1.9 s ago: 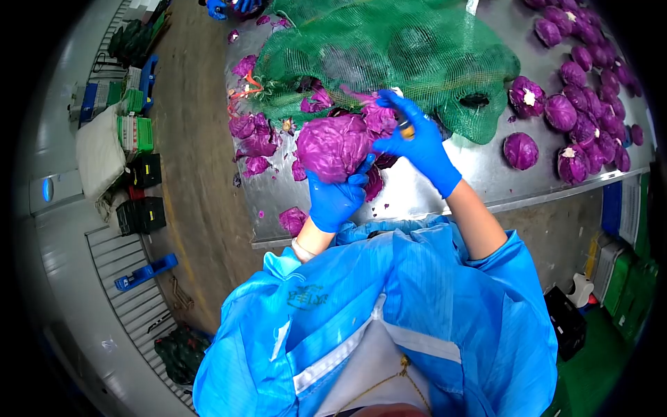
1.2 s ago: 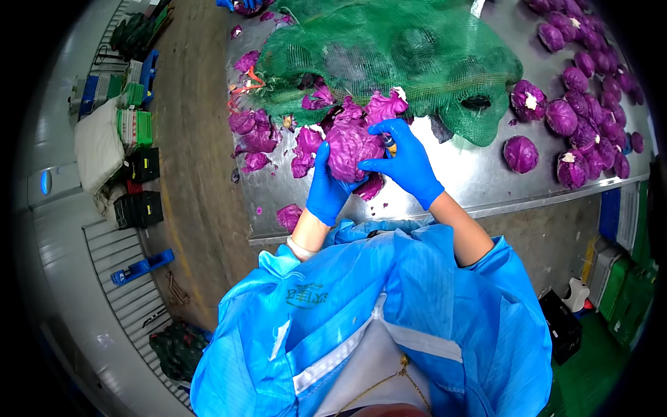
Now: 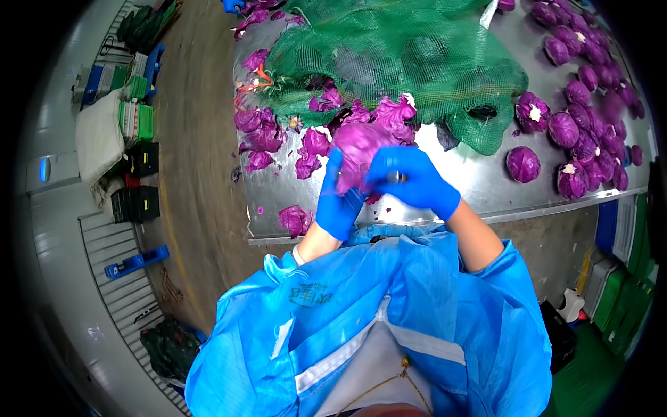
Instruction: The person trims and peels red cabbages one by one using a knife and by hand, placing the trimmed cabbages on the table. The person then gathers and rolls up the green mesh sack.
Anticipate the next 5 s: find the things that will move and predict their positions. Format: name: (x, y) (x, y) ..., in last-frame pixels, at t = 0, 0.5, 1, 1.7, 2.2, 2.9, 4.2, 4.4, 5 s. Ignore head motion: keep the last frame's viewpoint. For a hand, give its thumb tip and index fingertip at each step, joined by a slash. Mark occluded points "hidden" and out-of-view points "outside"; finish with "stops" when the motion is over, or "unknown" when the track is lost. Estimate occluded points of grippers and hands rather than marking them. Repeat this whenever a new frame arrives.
curved knife with yellow handle: (396, 176) (356, 113) (401, 150) (408, 122) (396, 118) (420, 135) (417, 145) (427, 136) (381, 148)
red cabbage: (362, 154) (352, 136) (339, 132) (317, 137) (353, 127) (382, 137) (383, 158) (368, 156) (376, 165)
left hand: (328, 151)/(352, 138) (322, 132)/(350, 122) (301, 129)/(339, 116) (283, 141)/(314, 119) (321, 132)/(333, 115) (376, 160)/(351, 117) (345, 166)/(351, 135) (334, 156)/(338, 134) (359, 166)/(365, 146)
right hand: (373, 192)/(369, 182) (356, 158)/(366, 116) (391, 176)/(392, 151) (393, 158)/(400, 148) (382, 148)/(385, 129) (395, 145)/(403, 127) (397, 164)/(396, 136) (408, 143)/(401, 128) (370, 179)/(387, 150)

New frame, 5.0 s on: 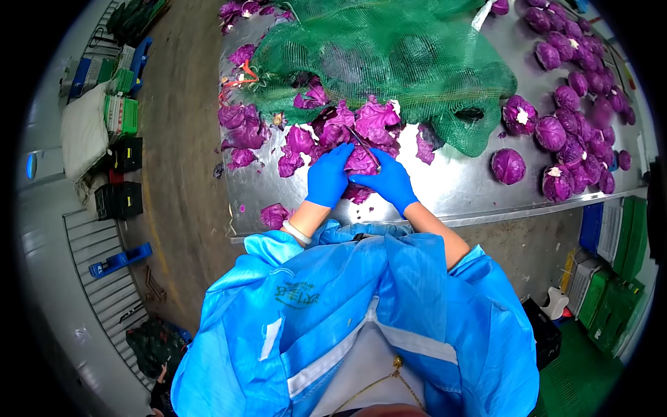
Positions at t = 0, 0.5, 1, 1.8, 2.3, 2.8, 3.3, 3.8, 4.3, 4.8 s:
curved knife with yellow handle: (365, 148) (404, 165) (381, 155) (380, 159) (377, 159) (400, 150) (403, 116) (413, 122) (417, 146) (578, 172)
red cabbage: (360, 165) (373, 164) (348, 174) (346, 175) (341, 173) (336, 179) (341, 192) (333, 193) (388, 160) (579, 143)
left hand: (343, 165)/(350, 146) (350, 164)/(341, 151) (352, 185)/(345, 145) (348, 187)/(340, 147) (332, 179)/(331, 148) (320, 180)/(334, 164) (320, 184)/(337, 167) (319, 197)/(337, 159) (338, 139)/(348, 131) (410, 186)/(425, 165)
right hand: (353, 178)/(371, 150) (390, 171)/(391, 169) (362, 172)/(367, 138) (366, 174)/(371, 143) (398, 172)/(386, 146) (401, 171)/(397, 144) (389, 143)/(392, 131) (398, 130)/(411, 103) (415, 161)/(399, 153) (590, 159)/(581, 155)

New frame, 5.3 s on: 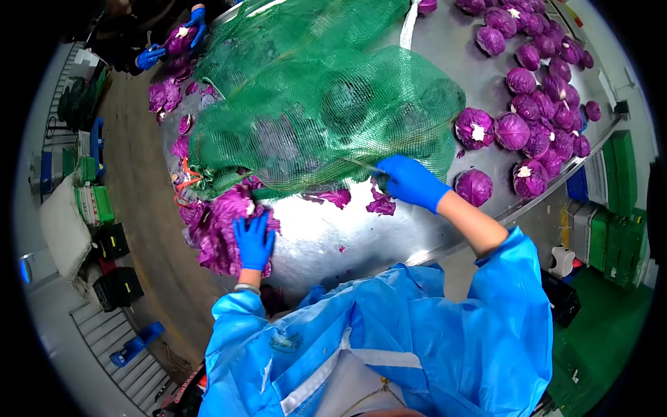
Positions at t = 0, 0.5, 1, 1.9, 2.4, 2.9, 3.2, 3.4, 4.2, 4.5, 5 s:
curved knife with yellow handle: (373, 169) (426, 104) (422, 134) hidden hidden hidden (312, 219) (308, 226) (320, 195) (338, 190) (294, 225)
red cabbage: hidden (411, 130) (374, 139) (280, 242) (281, 237) (273, 246) (295, 250) (297, 251) (305, 244) (300, 263) (303, 242)
green mesh sack: (328, 125) (328, 108) stops
pile of loose purple cabbage leaves: (231, 229) (223, 242) stops
left hand: (273, 231)/(266, 212) (382, 140)/(379, 125) (383, 153)/(350, 113) (297, 250)/(259, 229) (297, 246)/(262, 225) (277, 251)/(252, 230) (300, 265)/(272, 233) (305, 255)/(277, 234) (318, 249)/(280, 237) (307, 276)/(282, 241) (320, 247)/(280, 227)
right hand: (389, 181)/(382, 174) (432, 127)/(431, 105) (415, 160)/(411, 131) (312, 245)/(307, 233) (312, 228)/(310, 221) (340, 230)/(344, 228) (311, 243)/(314, 230) (313, 242)/(312, 233) (325, 202)/(325, 192) (340, 206)/(343, 195) (311, 235)/(302, 221)

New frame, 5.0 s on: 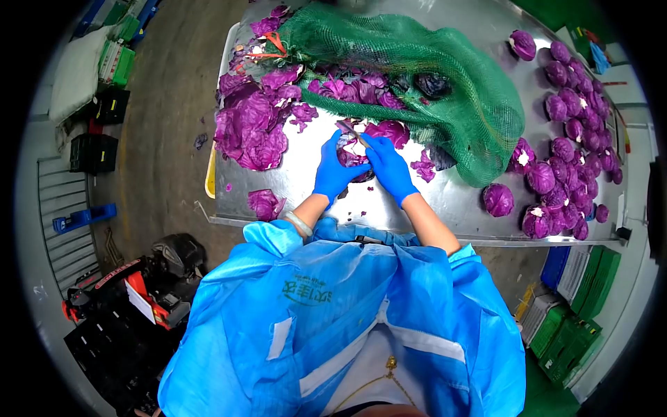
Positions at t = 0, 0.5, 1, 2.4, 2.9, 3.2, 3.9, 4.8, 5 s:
curved knife with yellow handle: (356, 136) (384, 131) (377, 142) (349, 146) (361, 139) (385, 133) (350, 145) (366, 125) (360, 135)
red cabbage: (353, 156) (364, 161) (351, 150) (344, 152) (326, 174) (331, 174) (338, 181) (323, 147) (331, 151)
left hand: (369, 167)/(338, 133) (362, 186)/(359, 139) (360, 161)/(331, 129) (335, 176)/(324, 163) (294, 159)/(276, 141) (342, 181)/(314, 152) (343, 203)/(336, 142) (278, 141)/(323, 122) (297, 140)/(336, 129)
right hand: (367, 152)/(365, 136) (387, 142)/(391, 132) (372, 158)/(376, 148) (352, 170)/(355, 141) (360, 162)/(362, 147) (378, 157)/(381, 148) (356, 171)/(357, 157) (352, 167)/(367, 118) (352, 174)/(364, 141)

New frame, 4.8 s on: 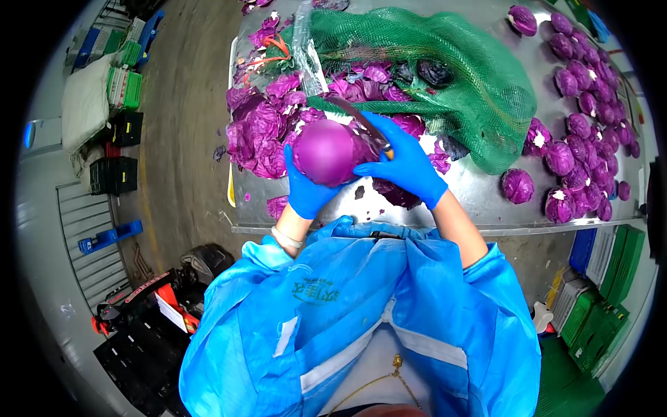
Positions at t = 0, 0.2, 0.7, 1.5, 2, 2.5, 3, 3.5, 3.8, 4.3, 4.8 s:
curved knife with yellow handle: (366, 125) (363, 135) (384, 133) (366, 153) (381, 125) (375, 132) (379, 123) (388, 118) (383, 121) (378, 126) (428, 134)
red cabbage: (327, 151) (335, 154) (347, 152) (360, 158) (370, 160) (350, 146) (350, 149) (347, 151) (350, 150) (325, 142) (333, 137)
left hand: (285, 150)/(326, 126) (300, 148)/(339, 132) (309, 143)/(354, 136) (375, 172)/(344, 138) (382, 180)/(354, 142) (367, 166)/(330, 127) (366, 169)/(329, 130) (368, 173)/(323, 133) (363, 175)/(325, 132) (284, 140)/(337, 122) (297, 134)/(337, 123)
right hand: (356, 169)/(366, 117) (358, 175)/(369, 140) (370, 158)/(372, 130) (386, 170)/(374, 148) (381, 136)/(386, 126) (371, 152)/(381, 125) (370, 156)/(378, 134) (377, 148)/(380, 128) (379, 161)/(376, 132) (361, 163)/(372, 116) (411, 143)/(415, 116)

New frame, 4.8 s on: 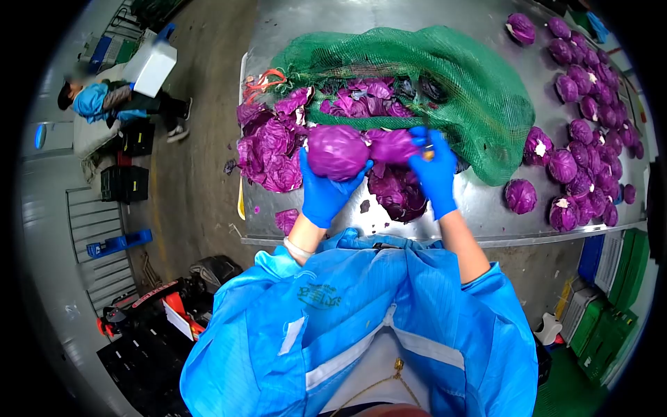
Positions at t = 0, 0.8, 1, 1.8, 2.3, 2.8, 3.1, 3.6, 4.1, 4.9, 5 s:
curved knife with yellow handle: (427, 148) (549, 211) (590, 215) (489, 55) (455, 66) (416, 168) (385, 169) hidden hidden (393, 147) (387, 141)
red cabbage: (337, 152) (547, 188) (595, 191) hidden hidden hidden hidden hidden hidden hidden hidden
red cabbage: (432, 89) (432, 89) (432, 89) (432, 89) (429, 82) (358, 172) (365, 167) (368, 165) (365, 163) (361, 169) (369, 170)
pile of loose purple cabbage leaves: (396, 182) (396, 182) (393, 154) (284, 138) (279, 149) stops
left hand: (302, 149)/(341, 139) (446, 223)/(464, 199) (443, 208)/(458, 185) (333, 103)/(329, 101) (444, 72)/(428, 58) (365, 187)/(348, 144) (375, 182)/(351, 143) (375, 172)/(350, 137) (373, 172)/(348, 140) (360, 195)/(343, 145) (363, 194)/(352, 149)
right hand: (411, 157)/(414, 130) (560, 208)/(548, 199) (601, 203)/(599, 196) (489, 78)/(488, 74) (451, 84)/(456, 69) (409, 171)/(408, 154) (392, 190)/(391, 174) (386, 181)/(386, 177) (388, 177)/(387, 169) (389, 167)/(388, 156) (382, 162)/(381, 152)

